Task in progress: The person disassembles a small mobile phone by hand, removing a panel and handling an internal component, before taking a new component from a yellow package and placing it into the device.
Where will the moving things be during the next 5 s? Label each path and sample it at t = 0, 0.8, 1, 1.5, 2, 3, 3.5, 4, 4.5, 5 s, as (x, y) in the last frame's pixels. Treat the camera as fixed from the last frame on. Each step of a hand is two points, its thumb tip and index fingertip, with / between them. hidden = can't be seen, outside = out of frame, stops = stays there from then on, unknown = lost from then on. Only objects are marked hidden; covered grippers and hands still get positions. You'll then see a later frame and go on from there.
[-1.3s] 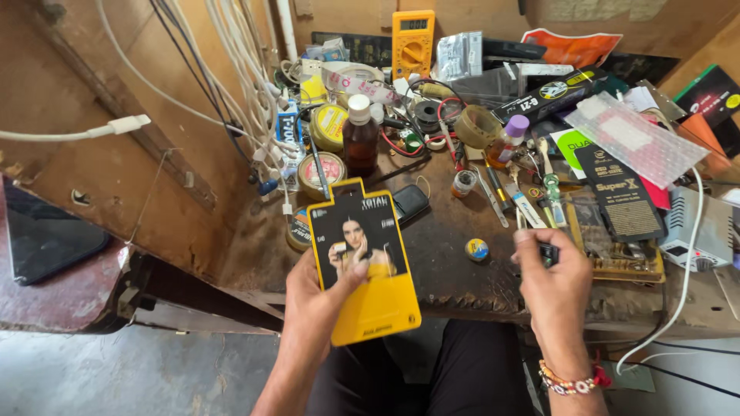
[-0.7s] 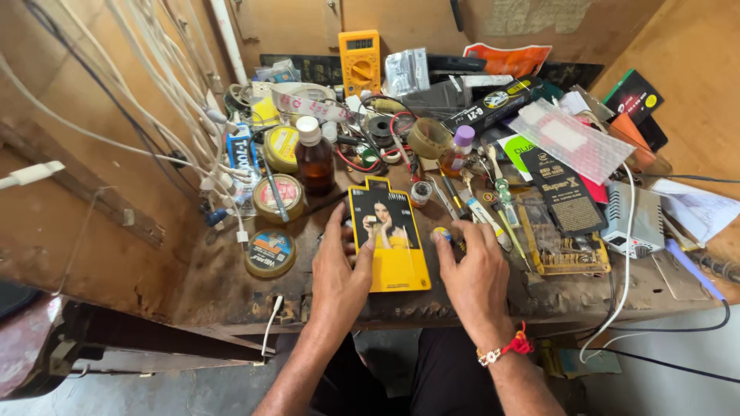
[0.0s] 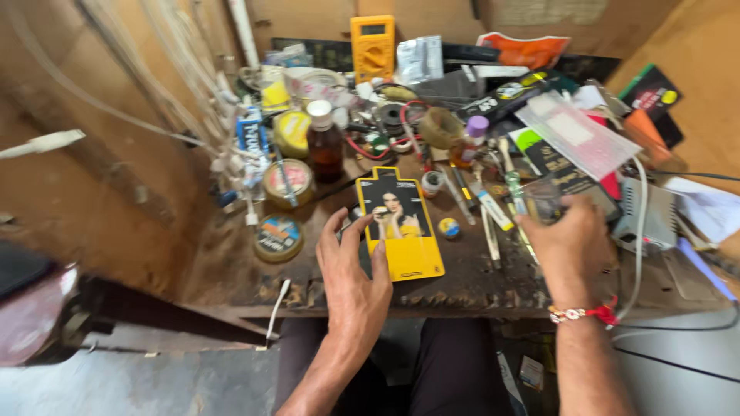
yellow and black packaging card: (399, 226) (399, 226) (399, 226) (399, 226) (399, 226) (396, 225) (382, 226) (385, 235) (390, 230) (387, 226)
clear plastic blister tray: (543, 201) (453, 227) (453, 233) (434, 230) (429, 226) (414, 228) (432, 204) (411, 179) (415, 184) (397, 209)
small black phone battery with white label: (490, 226) (506, 207) (476, 204) (437, 231) (434, 231) (422, 231) (438, 213) (417, 187) (418, 194) (399, 213)
left hand: (377, 247)/(365, 218) (425, 237)/(435, 216) (436, 249)/(434, 213) (430, 251)/(422, 212) (422, 248)/(407, 216) (369, 220)/(371, 212) (358, 213)/(382, 213) (349, 191)/(412, 190) (354, 174)/(425, 189) (350, 179)/(412, 188)
right hand: (521, 218)/(565, 204) (499, 211)/(483, 213) (471, 217)/(468, 205) (484, 212)/(457, 219) (455, 232)/(448, 223) (442, 223)/(438, 221) (458, 212)/(456, 201) (431, 177)/(432, 168) (425, 180)/(418, 153) (406, 203)/(410, 164)

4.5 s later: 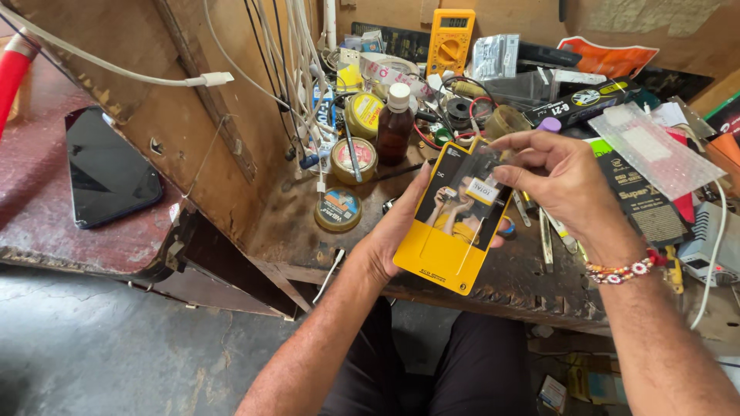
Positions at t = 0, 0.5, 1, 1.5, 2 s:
clear plastic blister tray: (484, 177) (461, 199) (445, 222) (449, 227) (459, 227)
small black phone battery with white label: (486, 187) (463, 203) (448, 226) (448, 230) (458, 231)
left hand: (425, 159)/(492, 184) (418, 164)/(477, 181) (408, 166)/(457, 177) (438, 191)/(415, 160) (444, 205)/(424, 167)
right hand: (495, 174)/(491, 147) (471, 195)/(481, 157) (453, 222)/(461, 188) (464, 225)/(483, 204) (493, 235)/(504, 223)

